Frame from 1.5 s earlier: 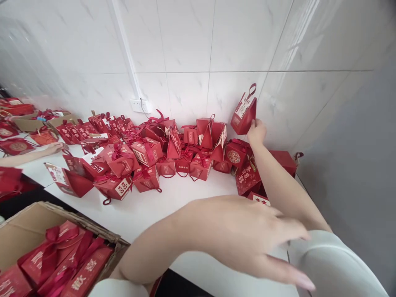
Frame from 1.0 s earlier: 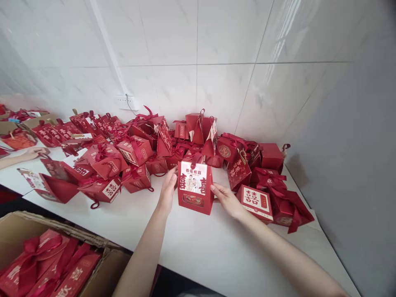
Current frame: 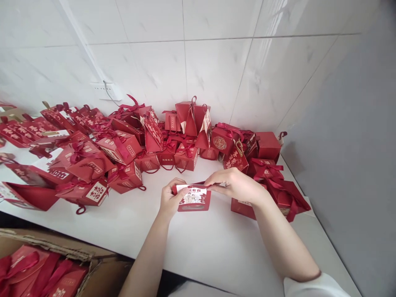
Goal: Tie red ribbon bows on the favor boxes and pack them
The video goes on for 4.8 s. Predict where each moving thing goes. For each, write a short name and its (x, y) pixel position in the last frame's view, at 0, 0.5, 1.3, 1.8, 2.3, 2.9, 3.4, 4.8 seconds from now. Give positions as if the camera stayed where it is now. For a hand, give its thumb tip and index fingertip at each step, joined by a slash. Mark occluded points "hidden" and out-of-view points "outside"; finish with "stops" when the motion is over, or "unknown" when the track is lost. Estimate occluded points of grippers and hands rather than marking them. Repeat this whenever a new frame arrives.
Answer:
left hand: (188, 188)/(185, 189) (186, 189)/(184, 191) (180, 184)/(178, 186) (181, 185)/(178, 185) (183, 185)/(180, 185) (191, 190)/(184, 182) (184, 186)/(182, 175) (190, 185)/(189, 183)
right hand: (209, 188)/(204, 190) (212, 190)/(206, 190) (206, 181)/(199, 179) (194, 179)/(194, 179) (194, 178)/(192, 171) (176, 178)/(175, 182) (198, 177)/(193, 171) (192, 182)/(194, 182)

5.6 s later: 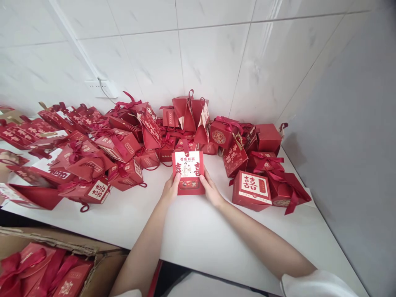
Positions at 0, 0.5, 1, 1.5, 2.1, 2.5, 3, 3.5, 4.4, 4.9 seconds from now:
red favor box with white wedding-couple flap: (189, 172) (191, 171) (188, 174) (187, 164) (192, 170) (190, 163) (188, 166) (188, 170) (200, 172) (198, 176)
left hand: (179, 174)/(182, 170) (179, 172)/(184, 170) (175, 173)/(177, 166) (183, 190)/(193, 171) (180, 179)/(196, 175) (178, 174)/(190, 171) (175, 173)/(184, 170) (171, 179)/(180, 175) (187, 179)/(199, 171) (186, 180)/(203, 175)
right hand: (200, 177)/(201, 163) (204, 172)/(198, 165) (197, 187)/(199, 168) (195, 191)/(197, 173) (204, 183)/(209, 165) (203, 177)/(208, 163) (203, 184)/(212, 167) (200, 186)/(207, 167) (202, 174)/(211, 145) (199, 177)/(202, 157)

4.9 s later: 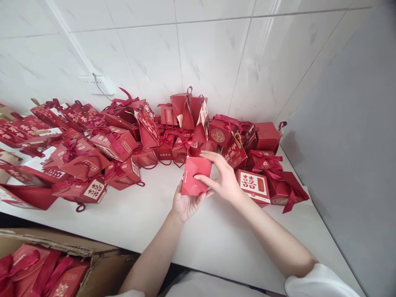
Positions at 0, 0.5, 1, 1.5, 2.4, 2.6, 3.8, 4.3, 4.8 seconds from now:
red favor box with white wedding-couple flap: (196, 175) (181, 166) (190, 188) (190, 190) (191, 192) (191, 193) (194, 197) (194, 196) (195, 193)
left hand: (185, 179)/(202, 174) (176, 173)/(175, 161) (188, 181)/(183, 172) (188, 180)/(187, 178) (187, 181)/(186, 182) (187, 181)/(187, 181) (193, 185)/(192, 183) (190, 183)/(191, 183) (192, 209)/(195, 187)
right hand: (197, 176)/(200, 156) (201, 172)/(202, 175) (200, 178)/(197, 164) (207, 180)/(206, 178) (208, 185)/(209, 184) (207, 185)/(209, 185) (200, 185)/(195, 184) (202, 182)/(198, 185) (211, 184)/(216, 192)

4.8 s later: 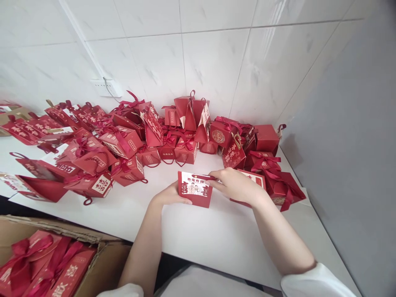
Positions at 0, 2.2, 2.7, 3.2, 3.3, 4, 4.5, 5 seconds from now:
red favor box with cartoon bride and groom faces: (202, 128) (202, 128) (202, 128) (202, 128) (202, 128) (203, 122) (196, 155) (196, 174)
right hand: (210, 181)/(214, 188) (159, 230)/(158, 231) (155, 228)/(153, 233) (185, 231)/(176, 218) (201, 211)/(191, 193) (262, 154)/(259, 149) (232, 153)/(233, 123) (214, 165)/(205, 154)

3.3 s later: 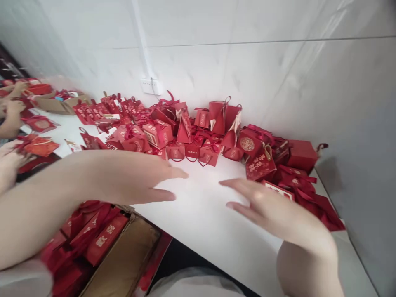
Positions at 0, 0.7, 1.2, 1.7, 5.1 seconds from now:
red favor box with cartoon bride and groom faces: (231, 134) (235, 124) (224, 155) (220, 173) hidden
left hand: (150, 133)/(161, 138) (233, 120)/(232, 123) (216, 141)/(214, 140) (215, 180)/(220, 166) (76, 214)/(85, 215)
right hand: (230, 204)/(220, 186) (301, 165)/(296, 160) (268, 157)/(275, 127) (243, 166)/(235, 154) (197, 192)/(196, 188)

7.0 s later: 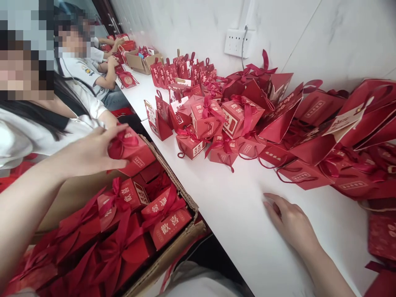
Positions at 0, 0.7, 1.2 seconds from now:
red favor box with tied ribbon bow: (131, 154) (148, 171) hidden
left hand: (129, 158)/(124, 125) (146, 181)/(150, 157) unknown

